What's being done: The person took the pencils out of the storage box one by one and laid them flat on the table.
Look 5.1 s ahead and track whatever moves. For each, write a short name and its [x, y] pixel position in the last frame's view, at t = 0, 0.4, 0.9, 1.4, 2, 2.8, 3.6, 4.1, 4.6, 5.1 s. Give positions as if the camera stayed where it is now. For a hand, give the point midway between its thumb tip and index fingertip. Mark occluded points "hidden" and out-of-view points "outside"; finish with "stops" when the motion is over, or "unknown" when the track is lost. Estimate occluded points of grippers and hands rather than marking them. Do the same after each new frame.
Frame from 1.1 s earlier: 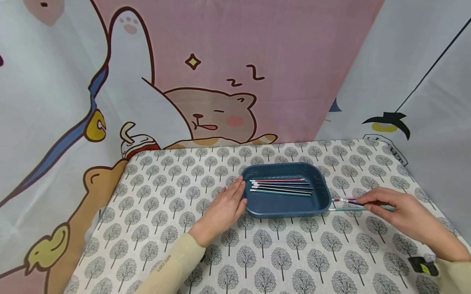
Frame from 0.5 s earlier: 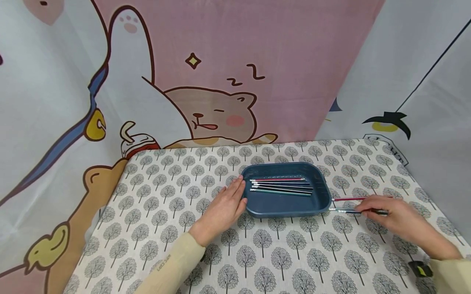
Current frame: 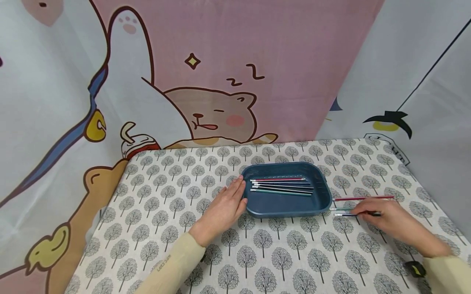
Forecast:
right hand: [362, 217] [361, 216] [358, 217] [358, 217] [358, 216] [341, 195] [293, 177] [280, 178] [273, 181] [271, 187]

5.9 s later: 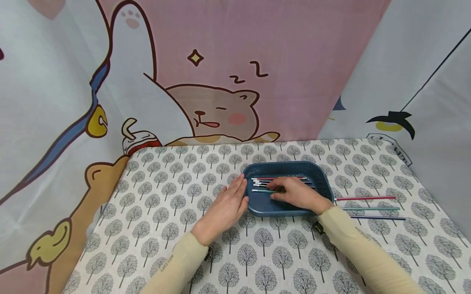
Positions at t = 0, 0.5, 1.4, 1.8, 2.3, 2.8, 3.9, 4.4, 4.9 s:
green pencil: [283, 193] [284, 195] [286, 198] [287, 193] [292, 188] [298, 186] [316, 189] [331, 193] [348, 199]
right hand: [274, 193] [275, 194] [278, 197] [278, 193] [282, 188] [289, 186] [312, 190] [326, 194] [344, 199]

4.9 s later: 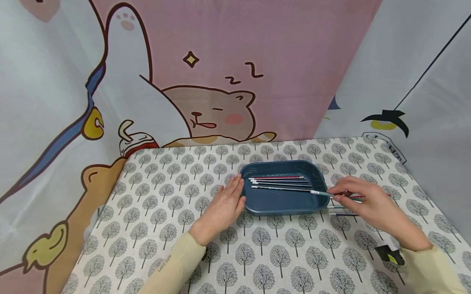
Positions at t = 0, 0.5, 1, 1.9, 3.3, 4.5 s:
green pencil: [343, 197] [356, 202] [364, 208] [370, 219] [368, 224] [368, 224]
right hand: [339, 197] [352, 202] [361, 210] [365, 220] [358, 225] [364, 219]

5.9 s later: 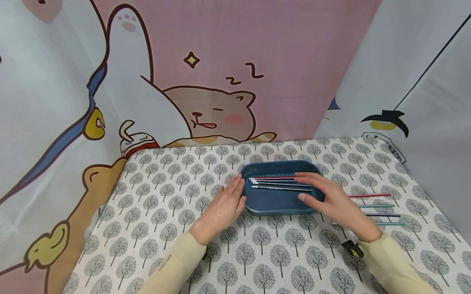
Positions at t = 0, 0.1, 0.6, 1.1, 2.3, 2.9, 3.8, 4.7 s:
right hand: [302, 188] [298, 187] [285, 182] [277, 181] [272, 189] [273, 192] [275, 197] [276, 194]

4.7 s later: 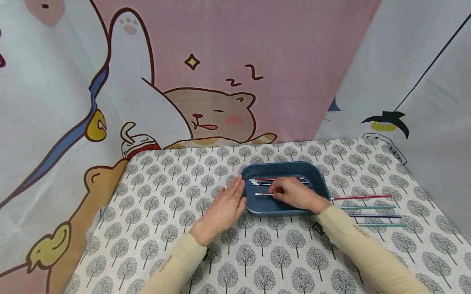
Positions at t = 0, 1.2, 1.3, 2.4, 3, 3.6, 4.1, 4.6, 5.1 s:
black pencil: [286, 195] [298, 184] [300, 184] [328, 192] [347, 205] [367, 216] [374, 228] [376, 235] [374, 235]
right hand: [276, 195] [291, 186] [293, 185] [323, 194] [341, 205] [360, 217] [368, 229] [370, 236] [366, 236]

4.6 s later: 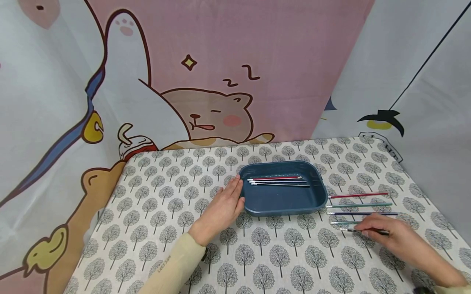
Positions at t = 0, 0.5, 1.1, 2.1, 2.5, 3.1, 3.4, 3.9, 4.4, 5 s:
right hand: [367, 233] [363, 233] [359, 233] [359, 233] [359, 234] [362, 225] [358, 215] [323, 201] [298, 187] [285, 178]

